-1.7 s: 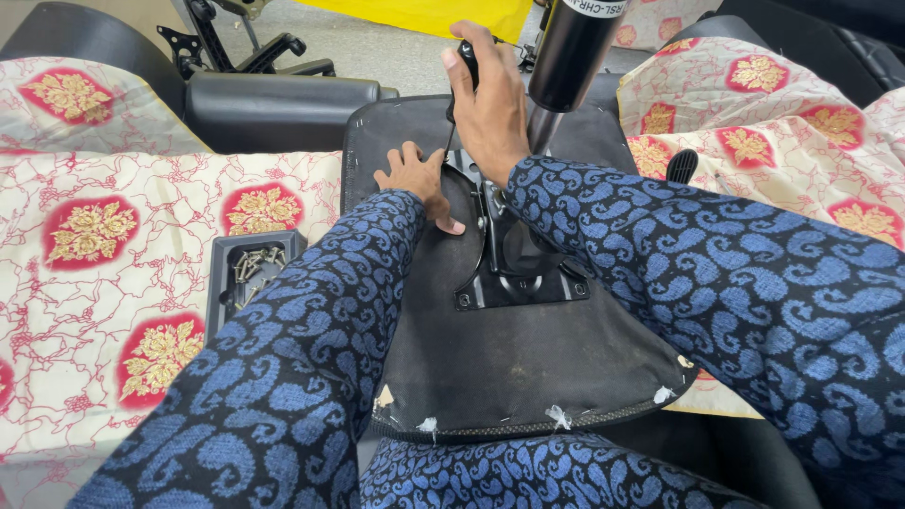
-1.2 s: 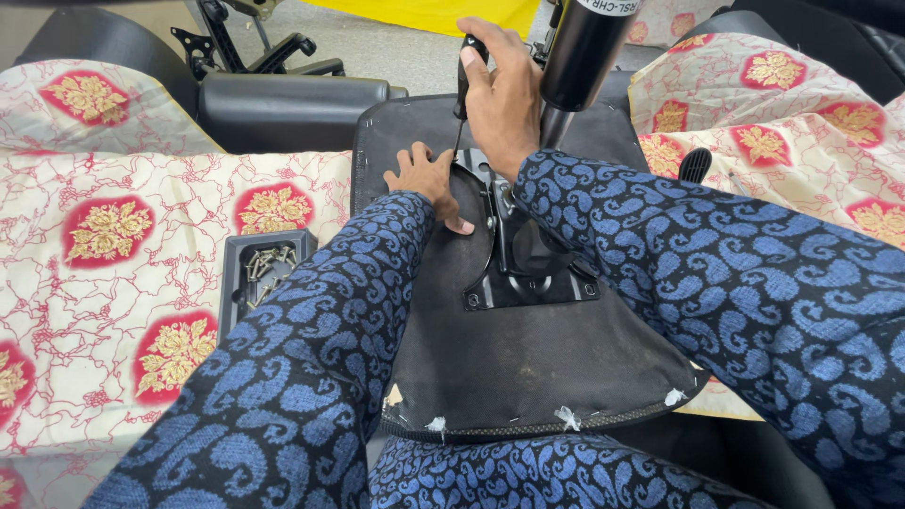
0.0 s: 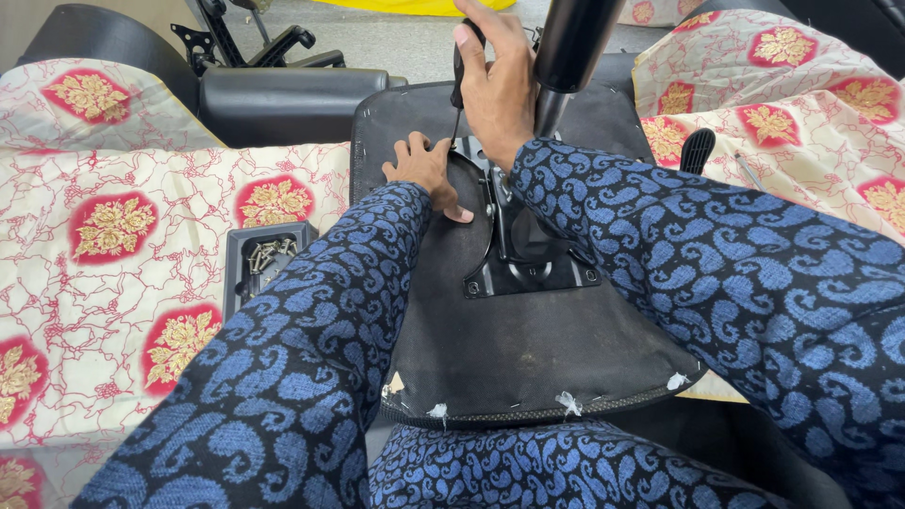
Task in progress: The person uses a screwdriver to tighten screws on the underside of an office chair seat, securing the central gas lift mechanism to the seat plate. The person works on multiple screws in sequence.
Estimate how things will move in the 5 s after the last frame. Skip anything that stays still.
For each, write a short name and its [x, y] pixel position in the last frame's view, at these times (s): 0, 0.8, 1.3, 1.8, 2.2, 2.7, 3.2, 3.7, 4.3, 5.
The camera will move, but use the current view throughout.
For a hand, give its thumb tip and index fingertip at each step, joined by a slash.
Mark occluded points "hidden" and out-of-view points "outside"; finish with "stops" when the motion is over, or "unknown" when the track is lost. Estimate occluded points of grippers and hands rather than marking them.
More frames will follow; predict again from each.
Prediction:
right hand: [460, 31]/[461, 7] [446, 43]/[449, 20] [454, 37]/[456, 13] [446, 27]/[454, 12] [459, 31]/[461, 12] [467, 39]/[462, 26] [465, 38]/[466, 19] [460, 25]/[467, 20] [455, 12]/[466, 10] [471, 15]/[470, 16]

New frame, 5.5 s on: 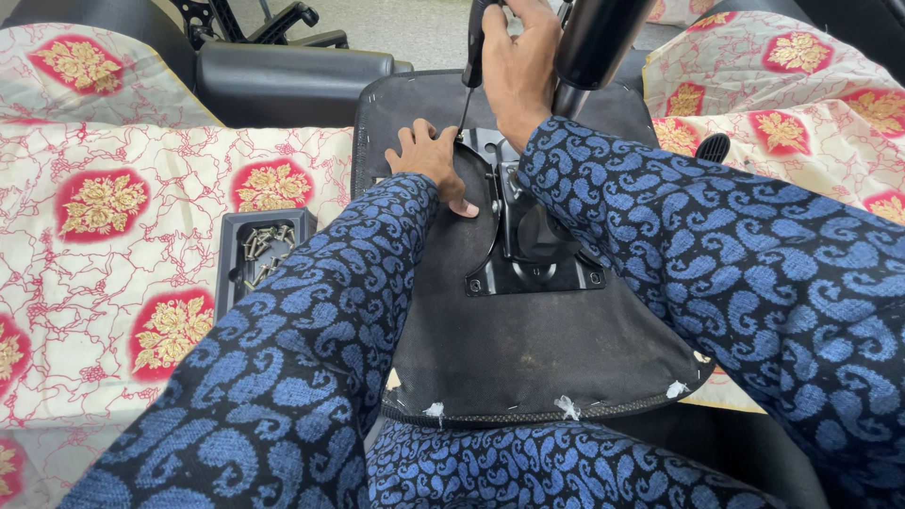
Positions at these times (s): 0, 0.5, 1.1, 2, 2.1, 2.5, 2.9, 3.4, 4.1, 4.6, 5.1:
right hand: outside [490, 13]/[481, 19] outside [488, 2]/outside [472, 1]/outside outside/[479, 4] [483, 1]/[482, 33] outside/[493, 31] outside outside outside

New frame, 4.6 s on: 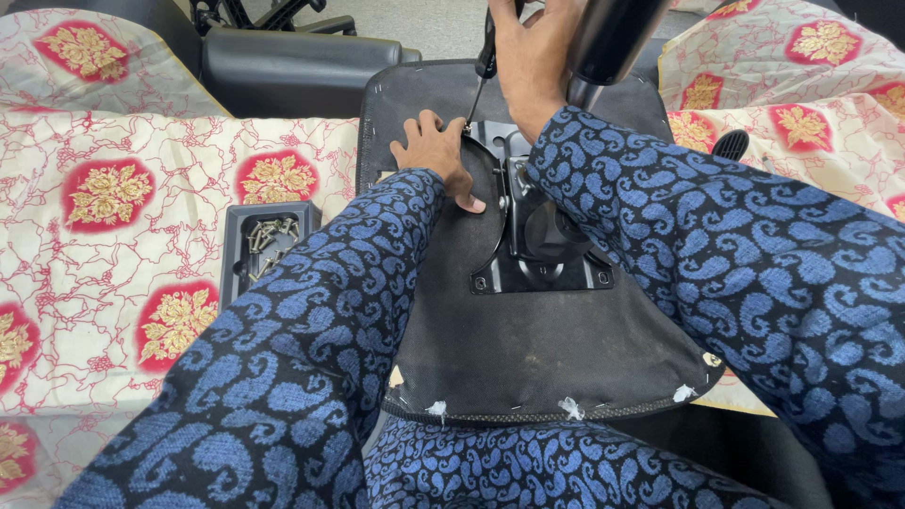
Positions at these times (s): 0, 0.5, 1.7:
right hand: outside outside outside/[503, 11]

